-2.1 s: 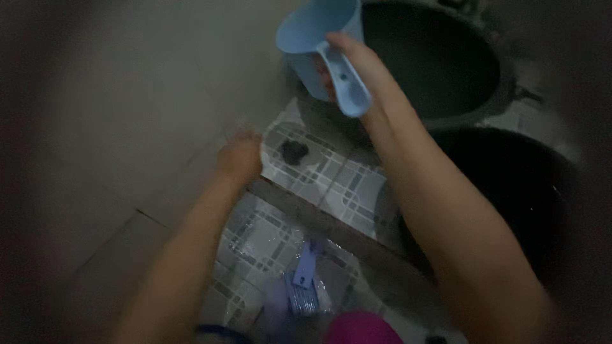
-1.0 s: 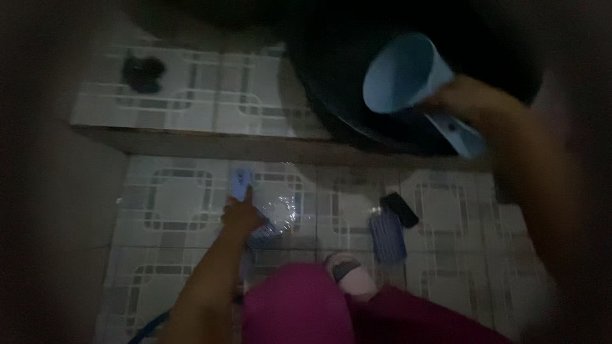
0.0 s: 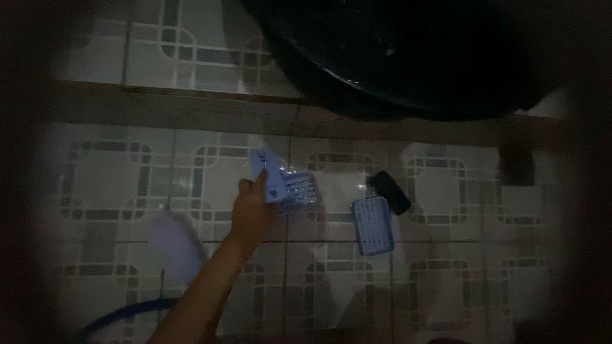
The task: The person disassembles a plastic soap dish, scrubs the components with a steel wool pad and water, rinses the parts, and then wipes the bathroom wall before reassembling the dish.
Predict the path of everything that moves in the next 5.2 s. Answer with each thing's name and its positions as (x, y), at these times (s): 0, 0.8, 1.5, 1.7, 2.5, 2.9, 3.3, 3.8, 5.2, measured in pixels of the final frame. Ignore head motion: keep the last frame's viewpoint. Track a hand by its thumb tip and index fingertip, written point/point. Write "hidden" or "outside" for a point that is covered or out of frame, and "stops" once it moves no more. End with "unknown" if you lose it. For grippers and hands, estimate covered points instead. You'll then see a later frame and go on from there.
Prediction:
light blue water dipper: (439, 113) (477, 222) (585, 124) (553, 104) (449, 40) (449, 40) (449, 40) hidden hidden
flat blue soap dish bracket: (268, 175) (393, 174) (333, 178) (320, 183) (299, 185) (295, 196) (309, 203) (331, 204) (337, 227)
blue slotted soap tray: (297, 192) (297, 192) (297, 192) (297, 192) (297, 192) (325, 209) (362, 208) (358, 228) (369, 212)
left hand: (274, 203)/(263, 168) (380, 214)/(383, 171) (318, 205)/(326, 167) (311, 210)/(314, 172) (287, 189)/(293, 192) (273, 196)/(279, 192) (278, 192)/(288, 189) (319, 222)/(318, 201) (314, 199)/(328, 188)
right hand: (486, 153)/(495, 140) (486, 280)/(486, 266) (486, 253)/(489, 239) (472, 239)/(476, 223) (383, 216)/(383, 187) (351, 204)/(351, 191) (386, 192)/(373, 172) (356, 218)/(345, 190) (385, 183)/(375, 169)

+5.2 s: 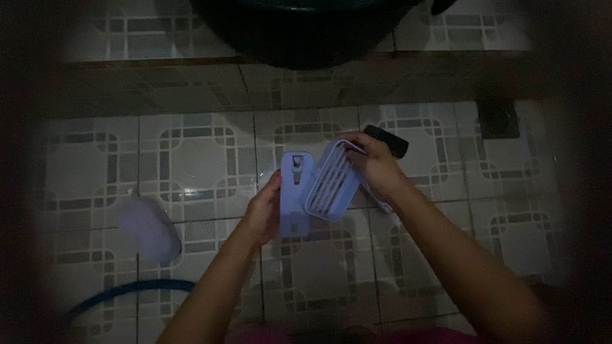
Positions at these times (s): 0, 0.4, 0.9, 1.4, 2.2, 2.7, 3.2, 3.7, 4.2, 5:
flat blue soap dish bracket: (295, 193) (291, 207) (292, 214) (305, 187) (297, 186) (296, 182) (288, 180) (283, 183) (275, 185) (287, 166)
blue slotted soap tray: (334, 182) (343, 177) (346, 185) (331, 191) (323, 195) (297, 182) (279, 181) (278, 177) (298, 201) (317, 188)
blue slotted soap tray: (382, 201) (382, 201) (382, 201) (382, 201) (382, 201) (382, 201) (364, 195) (359, 196) (336, 208) (342, 219)
left hand: (279, 174)/(296, 166) (290, 183)/(300, 176) (302, 189)/(309, 184) (299, 207)/(303, 166) (301, 197)/(301, 170) (278, 188)/(274, 172) (266, 183)/(263, 168) (263, 182)/(261, 166) (281, 190)/(284, 175) (296, 173)/(302, 156)
right hand: (349, 153)/(339, 141) (352, 151)/(338, 141) (347, 159)/(328, 149) (340, 161)/(330, 149) (336, 170)/(326, 153) (345, 145)/(340, 137) (381, 196)/(383, 177) (368, 187)/(354, 174) (334, 189)/(327, 175) (316, 201)/(317, 195)

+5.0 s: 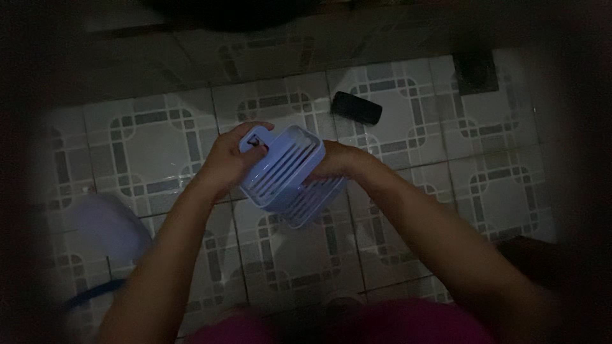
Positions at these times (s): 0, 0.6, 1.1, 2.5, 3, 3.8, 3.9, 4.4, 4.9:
flat blue soap dish bracket: (256, 143) (271, 142) (260, 144) (73, 183) (124, 179) outside outside outside outside
blue slotted soap tray: (283, 166) (286, 174) (275, 172) (119, 219) (152, 221) (36, 144) (18, 132) outside outside
blue slotted soap tray: (311, 199) hidden hidden hidden hidden outside outside hidden hidden
left hand: (266, 150)/(271, 131) (275, 154)/(279, 135) (265, 155)/(257, 135) (85, 195)/(70, 169) (130, 192)/(121, 170) (29, 156)/outside (20, 147)/outside outside outside
right hand: (295, 176)/(296, 169) (308, 139)/(299, 135) (289, 142)/(274, 120) (102, 166)/(80, 165) (138, 177)/(125, 167) outside outside outside outside

